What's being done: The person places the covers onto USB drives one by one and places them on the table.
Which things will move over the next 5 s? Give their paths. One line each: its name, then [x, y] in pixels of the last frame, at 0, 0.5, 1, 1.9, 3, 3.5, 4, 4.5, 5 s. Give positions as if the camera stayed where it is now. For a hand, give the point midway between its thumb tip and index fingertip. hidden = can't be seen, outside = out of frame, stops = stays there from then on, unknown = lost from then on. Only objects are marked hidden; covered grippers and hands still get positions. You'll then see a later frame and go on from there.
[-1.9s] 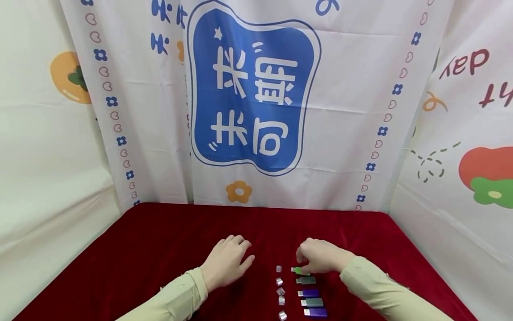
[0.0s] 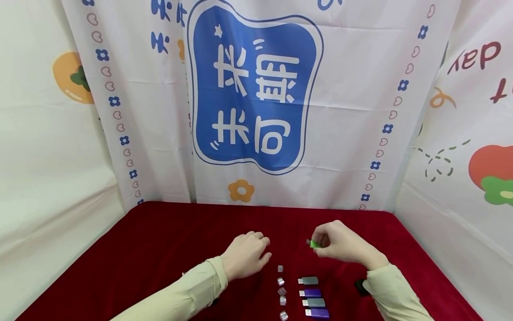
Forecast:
clear USB cap: [281, 268] [281, 268] [281, 268] hidden [286, 242] stops
left hand: [261, 251] [269, 252] [273, 264] [272, 269] [282, 244] [279, 241] [276, 241] [277, 240] [281, 241]

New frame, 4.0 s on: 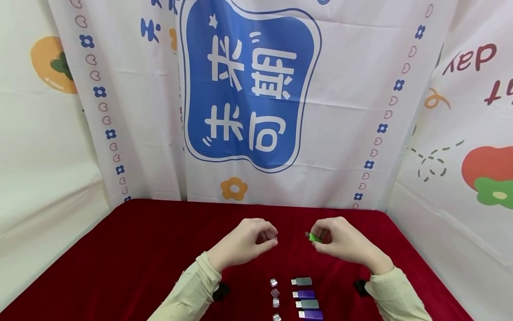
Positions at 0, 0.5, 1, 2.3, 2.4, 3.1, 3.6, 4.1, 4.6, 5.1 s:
green USB drive: [313, 237] [312, 238] [310, 240] [305, 247] [304, 247] [302, 249] [301, 253] [300, 249] stops
clear USB cap: [275, 238] [277, 238] [279, 239] [287, 246] [287, 247] [288, 248] [291, 252] [289, 248] stops
left hand: [270, 241] [272, 240] [275, 241] [282, 248] [283, 248] [284, 251] stops
right hand: [306, 243] [304, 243] [302, 245] [296, 250] [296, 250] [294, 252] [291, 255] [290, 253] stops

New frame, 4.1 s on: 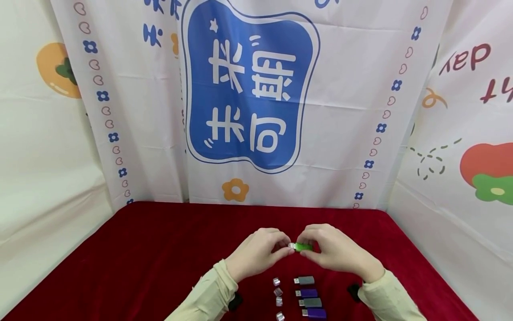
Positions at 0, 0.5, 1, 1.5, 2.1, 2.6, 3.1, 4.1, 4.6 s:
green USB drive: [302, 247] [301, 246] [300, 246] [298, 250] [295, 245] [285, 257] stops
clear USB cap: [292, 246] [292, 246] [291, 246] [291, 249] [290, 245] [280, 258] stops
left hand: [285, 250] [286, 250] [285, 251] [286, 252] [270, 246] [270, 250] [264, 258] [263, 262] [263, 263]
right hand: [293, 251] [292, 250] [290, 250] [290, 253] [288, 249] [278, 258] [285, 256] [296, 274] [300, 276]

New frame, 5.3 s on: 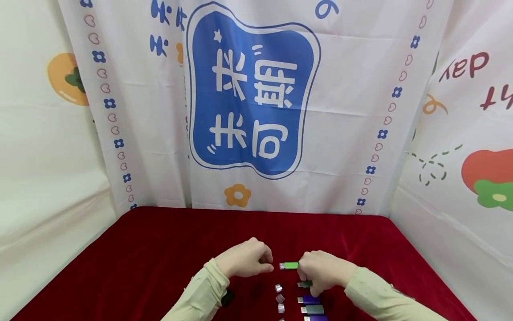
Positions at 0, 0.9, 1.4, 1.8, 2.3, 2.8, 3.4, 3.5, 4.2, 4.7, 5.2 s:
gray USB drive: [306, 284] [310, 253] [311, 253] stops
left hand: [265, 269] [271, 275] [273, 280] [273, 282] [275, 287] [277, 289] [274, 289] [274, 289] [272, 288] [270, 286] [271, 283]
right hand: [304, 286] [303, 257] stops

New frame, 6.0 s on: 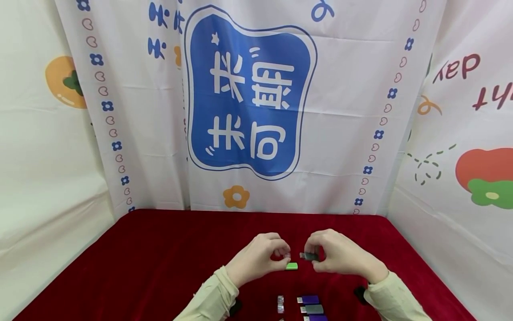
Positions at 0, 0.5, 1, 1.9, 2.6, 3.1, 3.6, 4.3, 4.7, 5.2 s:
gray USB drive: [309, 256] [308, 258] [306, 259] [305, 261] [302, 262] [300, 259] [297, 255] [293, 270] [289, 273] [289, 272]
clear USB cap: [288, 256] [292, 257] [293, 259] [293, 261] [293, 261] [291, 259] [289, 255] [285, 270] [283, 274] [282, 273]
left hand: [282, 258] [286, 259] [288, 262] [288, 264] [288, 265] [285, 263] [283, 260] [269, 255] [269, 265] [269, 268]
right hand: [302, 260] [302, 262] [300, 263] [298, 266] [295, 266] [290, 262] [288, 257] [287, 270] stops

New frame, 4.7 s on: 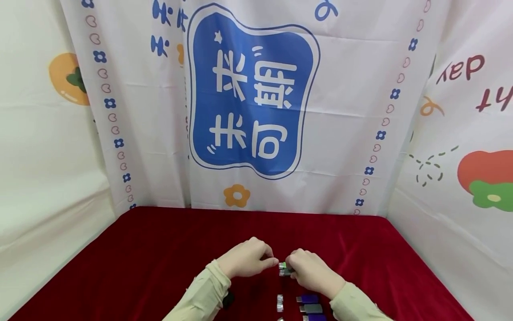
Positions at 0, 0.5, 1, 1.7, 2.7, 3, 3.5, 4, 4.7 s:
purple USB drive: [308, 299] [308, 299] [308, 299] [308, 299] [305, 300] [308, 294] [306, 268] [307, 257] [307, 258]
left hand: [269, 263] [268, 267] [271, 275] [271, 278] [271, 280] [271, 280] [272, 285] [273, 290] [276, 299]
right hand: [284, 272] [287, 270] [299, 284] [304, 293] [305, 295] [307, 294] [300, 273] [300, 262] [300, 261]

